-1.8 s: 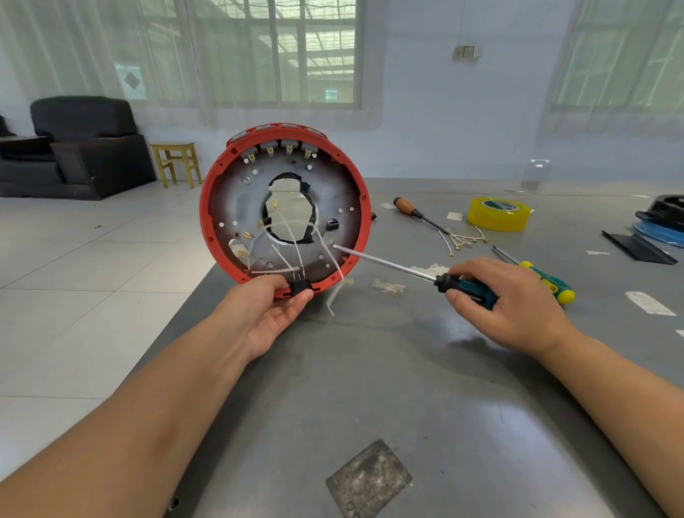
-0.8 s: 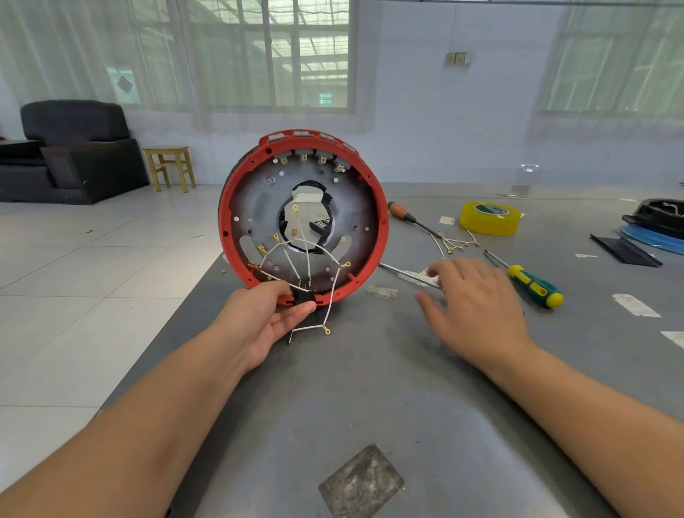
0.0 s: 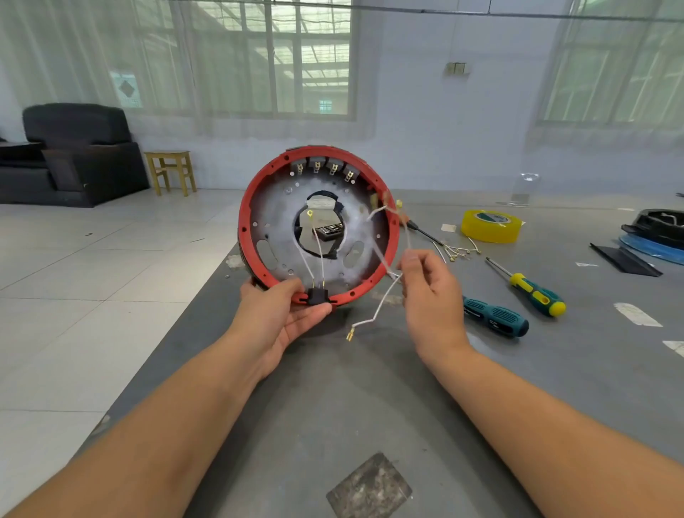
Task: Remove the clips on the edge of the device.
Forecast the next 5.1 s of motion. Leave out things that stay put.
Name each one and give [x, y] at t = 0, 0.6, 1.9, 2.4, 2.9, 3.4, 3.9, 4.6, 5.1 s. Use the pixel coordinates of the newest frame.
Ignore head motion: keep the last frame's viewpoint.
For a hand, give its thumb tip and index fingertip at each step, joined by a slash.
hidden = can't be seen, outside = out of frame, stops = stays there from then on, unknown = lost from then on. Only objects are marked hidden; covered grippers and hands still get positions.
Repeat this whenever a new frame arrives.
round red and black appliance base: [318, 226] [324, 259] [326, 289] stops
branched white wire harness with brass clips: [398, 256] [389, 258] [393, 252] [397, 258] [394, 264] [402, 258] [413, 243] [384, 326] [402, 275]
short white wire with ring terminal: [320, 248] [321, 263] hidden [317, 286] stops
left hand: [304, 287]/[290, 276] [295, 282]/[300, 311] [324, 241]/[339, 246] [318, 244]/[335, 264] [314, 260]/[313, 244] [326, 248]/[324, 249] [371, 295]/[383, 274] [314, 295]/[327, 301] [375, 253]/[375, 259]
right hand: [408, 254]/[396, 270] [397, 267]/[389, 290] [395, 262]/[385, 279] [401, 263]/[391, 277] [404, 269]/[390, 279] [406, 266]/[393, 271] [400, 263]/[397, 261] [407, 272]/[398, 264] [420, 257]/[423, 260]

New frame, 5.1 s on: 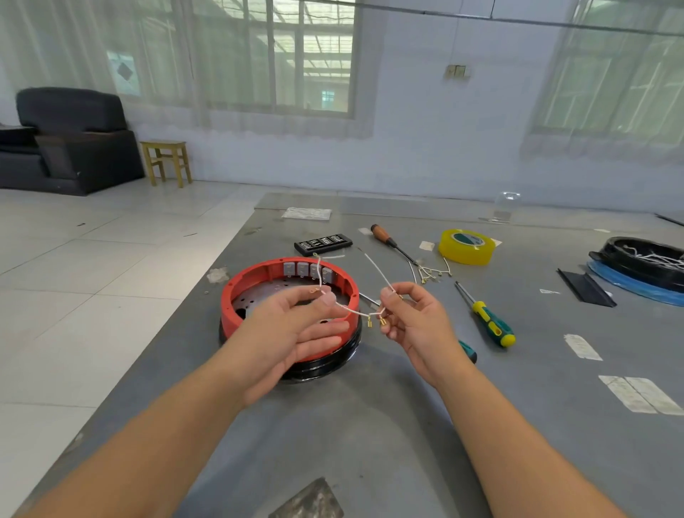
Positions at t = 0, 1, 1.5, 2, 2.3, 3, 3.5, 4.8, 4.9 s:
round red and black appliance base: [290, 310] [290, 310] [290, 310] [290, 310] [290, 310] [286, 314] [282, 313] [297, 261] [299, 261]
branched white wire harness with brass clips: [358, 313] [432, 264] [426, 269] [415, 267] stops
short white wire with ring terminal: [285, 313] [285, 313] [285, 313] [285, 313] [285, 313] [285, 312] [281, 308] [296, 279] [298, 283]
left hand: [331, 295]/[335, 297] [430, 336]/[427, 313] [427, 338]/[426, 311] [425, 340]/[426, 310] [423, 341]/[427, 311] [347, 356]/[352, 335] [237, 290]/[234, 289] [265, 317]/[226, 272] [266, 321]/[224, 275]
right hand: [380, 293]/[383, 294] [456, 252]/[457, 254] [448, 265]/[455, 267] [422, 279]/[422, 275] [422, 280]/[423, 268] [361, 298]/[359, 295] [342, 301]/[338, 311] [332, 311]/[372, 263] [332, 317]/[353, 277]

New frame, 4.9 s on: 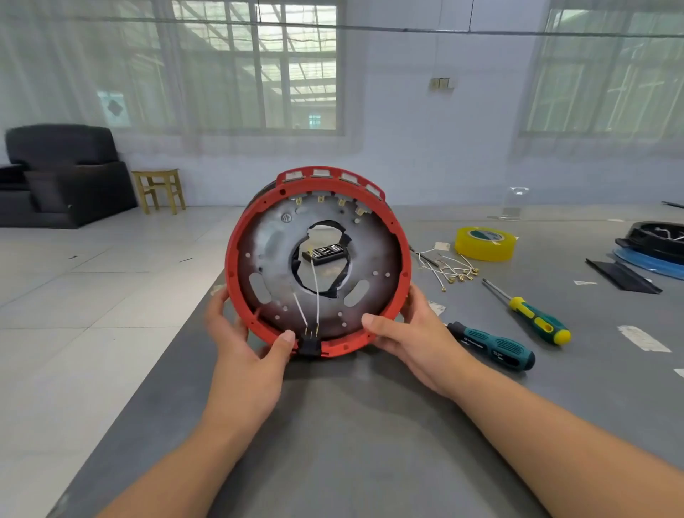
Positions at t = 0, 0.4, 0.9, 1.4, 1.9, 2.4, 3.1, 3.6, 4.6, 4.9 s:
round red and black appliance base: [317, 263] [310, 266] [302, 268] [301, 267] [299, 266] [335, 245] [314, 255] [313, 254] [266, 248] [265, 249]
teal-handled flathead screwdriver: [457, 331] [457, 331] [457, 331] [457, 331] [457, 331] [457, 331] [457, 331] [457, 331] [429, 332] [413, 337]
short white wire with ring terminal: [317, 288] [312, 294] [303, 291] [300, 291] [310, 290] [332, 266] [316, 279] [315, 280] [275, 274] [269, 274]
left hand: [285, 334]/[235, 282] [288, 325]/[263, 282] [287, 321]/[286, 330] [300, 317]/[287, 316] [301, 322]/[299, 308] [311, 319]/[242, 298] [318, 343]/[300, 318] [320, 340]/[297, 310] [283, 329]/[282, 308] [269, 336]/[256, 306]
right hand: [361, 324]/[378, 277] [362, 322]/[376, 272] [357, 319]/[365, 273] [353, 319]/[361, 274] [353, 318]/[362, 273] [381, 295]/[382, 275] [368, 298]/[367, 277] [366, 300]/[361, 284] [419, 327]/[419, 327] [409, 335]/[398, 335]

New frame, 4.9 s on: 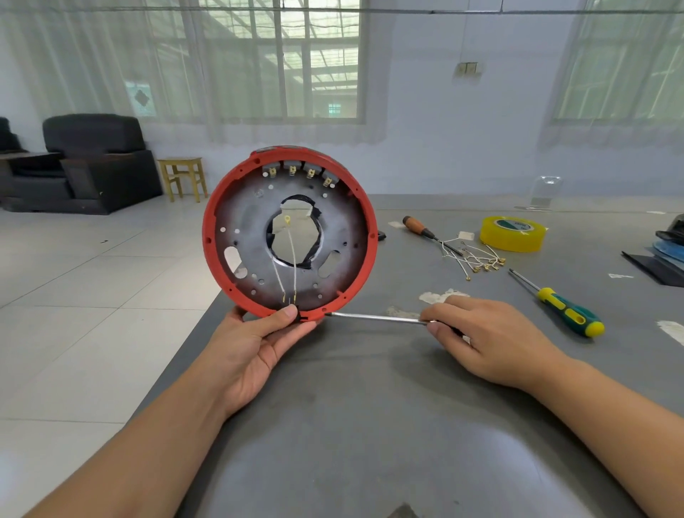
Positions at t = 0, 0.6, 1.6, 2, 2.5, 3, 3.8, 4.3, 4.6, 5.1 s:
round red and black appliance base: [290, 233] [319, 240] [296, 233] [293, 231] [313, 235] [303, 230] [298, 229] [288, 228] [289, 228] [296, 228]
teal-handled flathead screwdriver: [438, 323] [418, 322] [408, 326] [414, 319] [420, 315] [421, 311] [416, 315] [406, 324] [406, 323] [419, 313]
short white wire with ring terminal: [294, 257] [318, 264] [300, 258] [297, 256] [310, 260] [304, 258] [299, 256] [292, 256] [293, 256] [299, 255]
left hand: [295, 316]/[282, 287] [310, 327]/[286, 287] [305, 314]/[296, 297] [301, 312]/[296, 296] [306, 319]/[300, 294] [301, 314]/[301, 295] [299, 311]/[303, 295] [300, 309]/[302, 295] [302, 308]/[305, 297] [302, 310]/[299, 293]
right hand: [434, 321]/[422, 321] [417, 321]/[417, 320] [406, 326]/[404, 324] [415, 319]/[416, 319] [419, 322]/[423, 317] [431, 323]/[425, 317] [431, 333]/[423, 327] [416, 345]/[411, 336] [413, 345]/[410, 336] [424, 327]/[422, 321]

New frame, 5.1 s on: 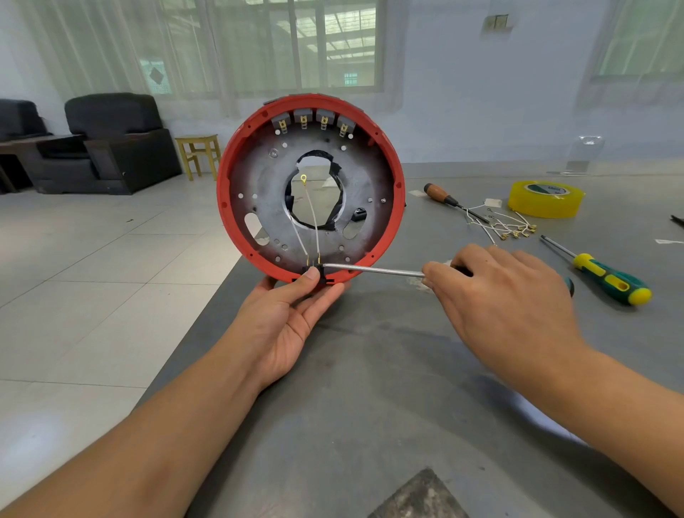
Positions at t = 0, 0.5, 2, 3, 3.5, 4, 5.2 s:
round red and black appliance base: [311, 190] [324, 193] [307, 187] [295, 186] [308, 183] [314, 185] [305, 187]
teal-handled flathead screwdriver: [444, 276] [448, 275] [440, 282] [428, 291] [433, 290] [415, 334] [405, 336]
left hand: [319, 275]/[316, 260] [319, 278]/[317, 258] [314, 273]/[315, 257] [312, 270]/[308, 255] [319, 279]/[290, 250] [322, 284]/[282, 252] [318, 280]/[280, 251]
right hand: [449, 293]/[446, 286] [446, 280]/[450, 280] [444, 297]/[443, 296] [417, 296]/[422, 298] [423, 289]/[426, 290] [400, 332]/[413, 345] [388, 327]/[391, 326]

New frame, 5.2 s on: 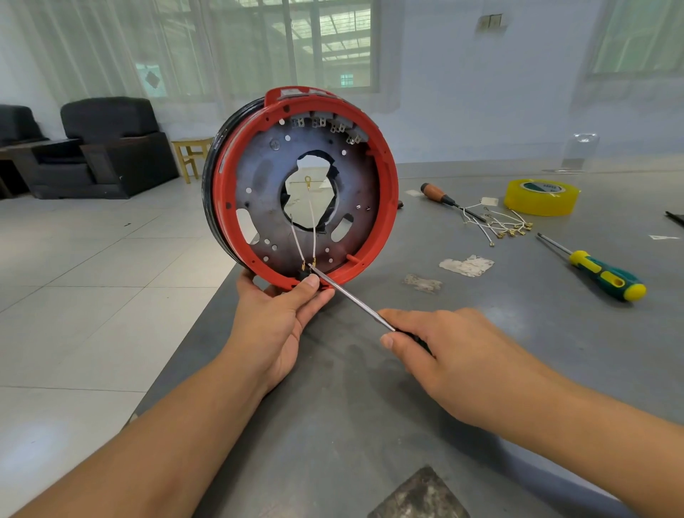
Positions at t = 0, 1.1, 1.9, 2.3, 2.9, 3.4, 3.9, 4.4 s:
round red and black appliance base: [301, 189] [301, 199] [329, 202] [327, 202] [329, 204] [331, 203] [333, 201] [325, 200]
teal-handled flathead screwdriver: [402, 335] [413, 334] [433, 324] [449, 317] [446, 319] [466, 319] stops
short white wire with ring terminal: [313, 222] [307, 226] [332, 234] [328, 241] [330, 239] [333, 240] [340, 233] [388, 217]
left hand: [316, 281]/[278, 253] [310, 283]/[286, 258] [311, 283]/[314, 266] [309, 280]/[310, 264] [312, 280]/[304, 261] [315, 281]/[298, 258] [316, 282]/[301, 256] [318, 272]/[293, 254]
right hand: [386, 326]/[389, 325] [395, 336]/[364, 313] [413, 324]/[396, 318] [439, 325]/[412, 315] [455, 320]/[426, 314] [352, 271]/[353, 252] [334, 257]/[329, 250] [412, 252]/[401, 244]

